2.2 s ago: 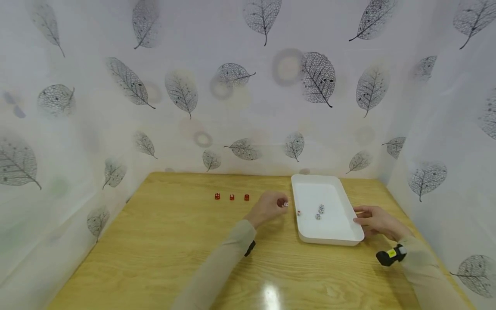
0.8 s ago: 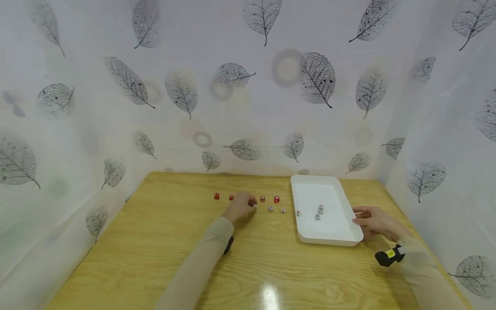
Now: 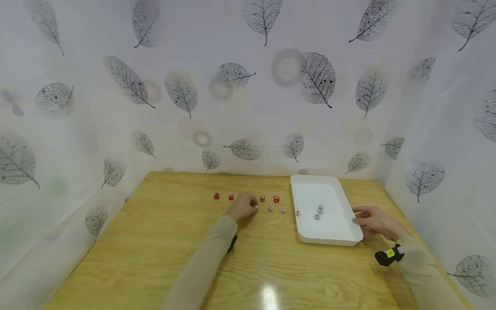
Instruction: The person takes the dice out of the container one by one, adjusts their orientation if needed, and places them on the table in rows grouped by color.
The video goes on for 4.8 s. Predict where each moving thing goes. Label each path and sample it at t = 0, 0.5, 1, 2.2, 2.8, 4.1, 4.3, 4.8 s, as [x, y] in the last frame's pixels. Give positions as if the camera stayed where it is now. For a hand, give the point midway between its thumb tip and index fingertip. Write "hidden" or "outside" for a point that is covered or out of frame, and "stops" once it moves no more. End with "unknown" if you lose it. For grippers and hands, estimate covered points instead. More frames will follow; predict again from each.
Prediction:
left hand: [258, 210] [258, 210] [258, 211] [287, 208] [303, 212] [301, 212] [301, 211] [298, 207]

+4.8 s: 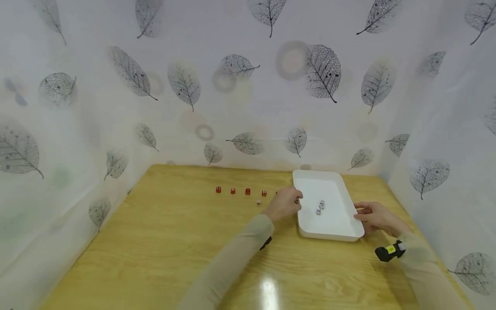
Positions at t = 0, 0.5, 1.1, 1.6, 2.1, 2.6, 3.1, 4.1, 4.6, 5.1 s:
small white die: [298, 201] [283, 196] [264, 194] [248, 193] [244, 199] [245, 200] [245, 201] hidden hidden hidden
left hand: [300, 202] [283, 198] [266, 196] [248, 197] [244, 204] [246, 204] [246, 204] [247, 199] [260, 196] [276, 197]

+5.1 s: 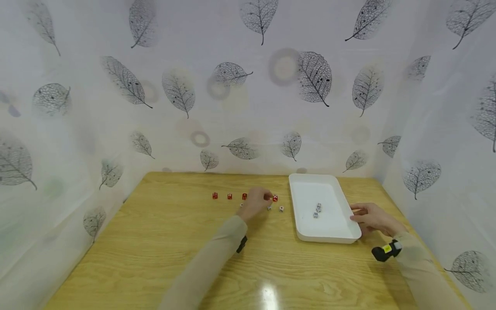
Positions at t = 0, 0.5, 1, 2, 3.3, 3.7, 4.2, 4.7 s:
small white die: [315, 215] [315, 215] [315, 215] hidden [312, 210] [297, 207] [276, 207] [255, 203]
left hand: [272, 200] [292, 204] [313, 213] [318, 215] [314, 212] [300, 209] [278, 210] [257, 206]

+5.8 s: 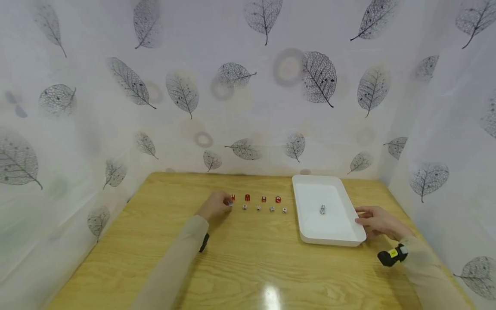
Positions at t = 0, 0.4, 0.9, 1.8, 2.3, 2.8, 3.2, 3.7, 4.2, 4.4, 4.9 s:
left hand: [232, 207] [233, 208] [234, 208] [234, 208] [232, 205] [249, 200] [272, 202] [293, 207] [314, 209] [319, 211] [324, 213]

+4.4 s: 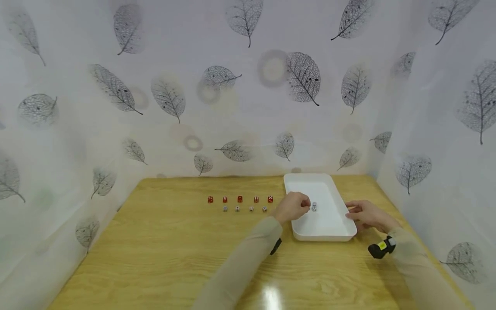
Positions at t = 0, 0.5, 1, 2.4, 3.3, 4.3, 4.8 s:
small white die: [314, 208] [314, 208] hidden [294, 203] [269, 201] [240, 197] [221, 200]
left hand: [310, 208] [315, 210] [313, 212] [296, 205] [271, 203] [242, 200] [222, 202]

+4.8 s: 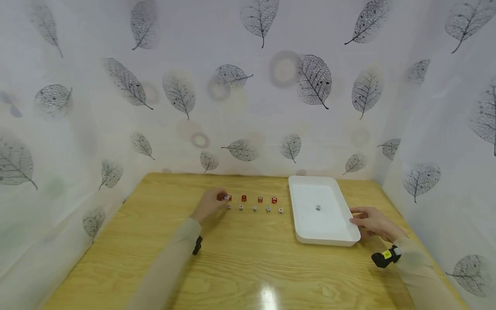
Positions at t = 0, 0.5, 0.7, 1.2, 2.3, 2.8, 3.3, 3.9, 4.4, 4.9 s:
small white die: [226, 198] [219, 205] [218, 205] [217, 206] [217, 206] hidden hidden [218, 206] stops
left hand: [227, 200] [220, 207] [219, 208] [218, 208] [217, 207] [224, 206] [251, 204] [272, 204] [292, 205] [313, 208]

